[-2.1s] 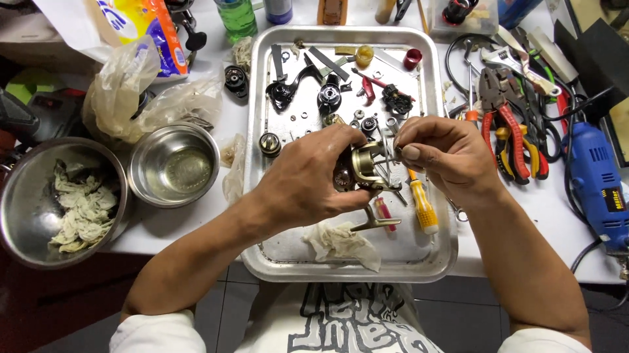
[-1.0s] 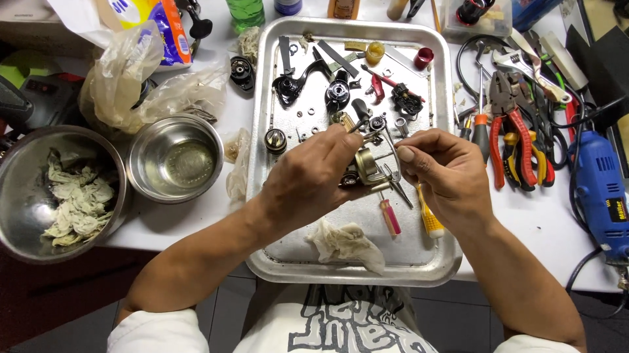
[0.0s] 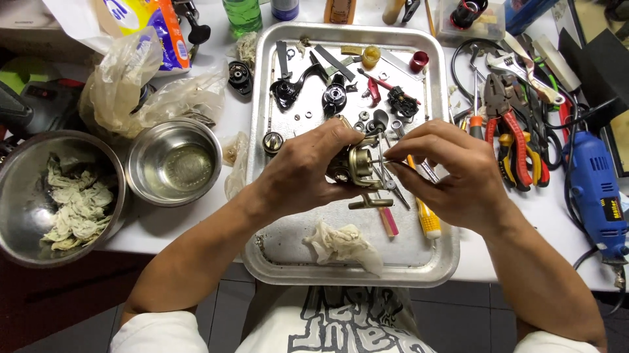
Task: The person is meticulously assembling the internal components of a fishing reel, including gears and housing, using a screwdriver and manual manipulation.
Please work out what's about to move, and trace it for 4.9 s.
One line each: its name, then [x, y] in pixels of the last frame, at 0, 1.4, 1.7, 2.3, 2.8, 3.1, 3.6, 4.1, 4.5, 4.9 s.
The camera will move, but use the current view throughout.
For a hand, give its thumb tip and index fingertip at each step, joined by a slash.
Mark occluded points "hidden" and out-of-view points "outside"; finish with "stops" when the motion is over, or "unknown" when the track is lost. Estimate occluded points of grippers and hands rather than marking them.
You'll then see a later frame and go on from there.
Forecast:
gold spinning reel body: [354, 167] [340, 141] [342, 143] [344, 149] [267, 92] [287, 128] [264, 115] [240, 111] [250, 104] [341, 165]
black and gold reel spool: [272, 143] [272, 143] [272, 143] [272, 143] [272, 143] [272, 143] [272, 143] [272, 149] [329, 144] [399, 138]
left hand: [371, 188]/[363, 141] [351, 140]/[363, 120] [353, 139]/[364, 128] [352, 143]/[362, 137] [257, 81]/[265, 61] [289, 125]/[304, 101] [255, 140]/[270, 65] [219, 117]/[255, 63] [222, 71]/[269, 72] [339, 153]/[363, 147]
right hand: [386, 161]/[387, 152] [393, 152]/[400, 119] [383, 154]/[381, 134] [386, 147]/[377, 131] [390, 129]/[400, 120] [410, 114]/[416, 115] [358, 150]/[361, 134] [268, 162]/[264, 130] [349, 123]/[334, 110] [414, 121]/[381, 121]

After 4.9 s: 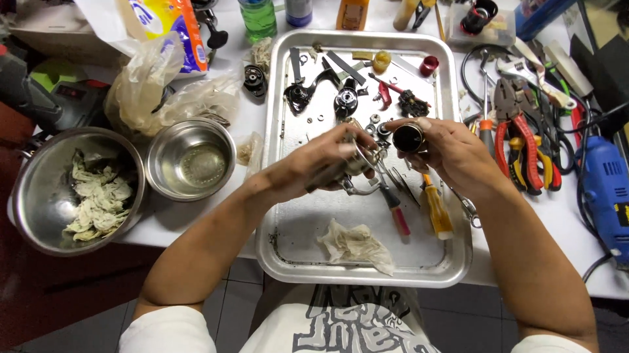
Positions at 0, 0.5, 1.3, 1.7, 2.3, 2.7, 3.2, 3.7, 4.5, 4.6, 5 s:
gold spinning reel body: [351, 162] [355, 166] [357, 168] [356, 164] [355, 166] [351, 168] [350, 172] [352, 177] [350, 183] stops
black and gold reel spool: [408, 137] [395, 143] [379, 152] [377, 153] [371, 152] [368, 158] [376, 168] [374, 173] [368, 183] stops
left hand: [350, 150]/[373, 146] [364, 171]/[373, 142] [365, 168]/[371, 141] [364, 164]/[369, 137] [363, 165]/[367, 138] [375, 179]/[370, 140] [367, 176]/[373, 164] [360, 189]/[375, 165] [350, 199]/[366, 170] [350, 199]/[366, 168] [350, 197]/[372, 168]
right hand: [423, 121]/[391, 122] [411, 135]/[386, 122] [389, 150]/[380, 121] [399, 142]/[377, 128] [390, 148]/[381, 119] [381, 159]/[369, 130] [383, 173]/[380, 154] [383, 176]/[377, 169] [380, 186]/[388, 187] [380, 181]/[386, 207] [377, 188]/[376, 172]

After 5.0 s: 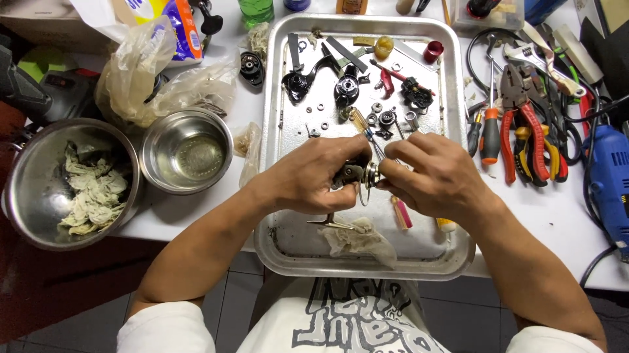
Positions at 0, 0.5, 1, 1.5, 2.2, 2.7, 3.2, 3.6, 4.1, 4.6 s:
left hand: [351, 190]/[375, 160] [351, 190]/[372, 164] [352, 193]/[376, 162] [347, 183]/[369, 161] [350, 184]/[374, 168] [355, 189]/[374, 176] [359, 190]/[380, 180] [353, 186]/[375, 182] [354, 186]/[378, 184] [360, 188]/[380, 178]
right hand: [379, 180]/[378, 164] [373, 185]/[376, 166] [379, 182]/[384, 185] [373, 187]/[379, 195] [381, 188]/[385, 171] [376, 191]/[375, 172] [386, 171]/[385, 165] [379, 186]/[378, 180] [377, 190]/[368, 174] [378, 189]/[381, 169]

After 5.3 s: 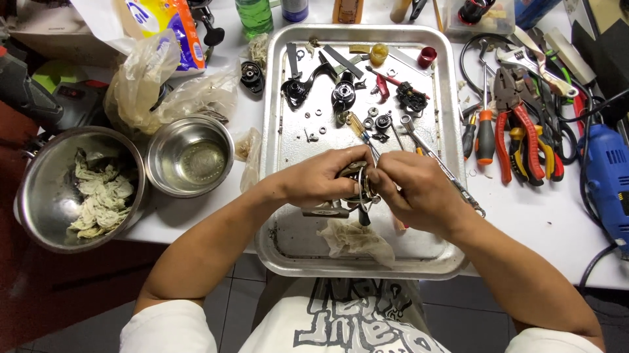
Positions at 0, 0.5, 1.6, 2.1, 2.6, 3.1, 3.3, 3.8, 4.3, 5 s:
left hand: [356, 191]/[373, 181] [355, 183]/[368, 159] [358, 197]/[366, 166] [356, 194]/[369, 167] [354, 194]/[373, 168] [357, 200]/[379, 152] [355, 200]/[379, 151] [358, 198]/[377, 152] [355, 192]/[372, 165] [355, 195]/[373, 147]
right hand: [374, 175]/[385, 189] [379, 176]/[380, 181] [380, 173]/[386, 198] [379, 178]/[382, 181] [377, 184]/[379, 167] [364, 190]/[373, 170] [367, 192]/[369, 169] [366, 183]/[378, 178] [386, 175]/[371, 174] [370, 183]/[367, 160]

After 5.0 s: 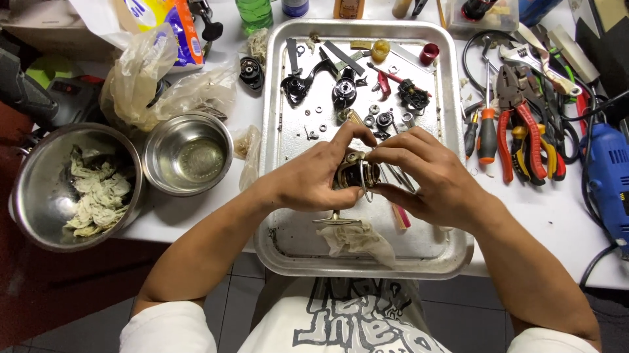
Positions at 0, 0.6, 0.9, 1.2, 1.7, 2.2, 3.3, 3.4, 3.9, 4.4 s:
gold spinning reel body: [347, 176] [348, 176] [350, 177] [345, 174] [346, 171] [343, 173] [342, 148] [342, 150] stops
black and gold reel spool: [367, 174] [369, 174] [370, 176] [367, 172] [368, 169] [366, 172] [342, 122] stops
left hand: [357, 194]/[375, 145] [358, 197]/[376, 146] [360, 199]/[379, 144] [356, 197]/[374, 141] [360, 193]/[376, 137] [364, 197]/[373, 138] [345, 147]/[361, 113] [348, 153]/[363, 110] [354, 163]/[363, 114] [356, 148]/[363, 120]
right hand: [372, 182]/[369, 158] [368, 184]/[382, 174] [371, 179]/[374, 167] [369, 185]/[379, 169] [376, 190]/[371, 153] [364, 197]/[375, 165] [385, 156]/[384, 129] [379, 164]/[376, 144] [383, 171]/[379, 154] [377, 171]/[375, 155]

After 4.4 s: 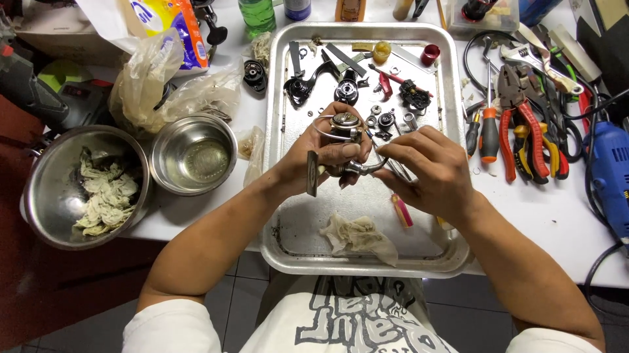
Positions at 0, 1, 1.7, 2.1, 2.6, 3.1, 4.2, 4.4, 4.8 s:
gold spinning reel body: [341, 151] [343, 162] [354, 142] [361, 155] [373, 156] [379, 158] [378, 172] stops
black and gold reel spool: [345, 125] [349, 135] [358, 111] [367, 122] [372, 131] [376, 133] [372, 144] stops
left hand: [358, 147]/[364, 120] [344, 158]/[364, 123] [345, 125]/[365, 111] [355, 133]/[372, 118] [347, 124]/[387, 126] [355, 124]/[390, 140] [357, 171]/[380, 137] [368, 178]/[378, 148] [374, 176]/[372, 152]
right hand: [378, 170]/[376, 154] [375, 180]/[380, 156] [397, 181]/[394, 145] [405, 162]/[397, 155] [429, 133]/[409, 124] [434, 123]/[420, 112] [422, 133]/[412, 115] [415, 133]/[402, 118] [401, 133]/[387, 118]

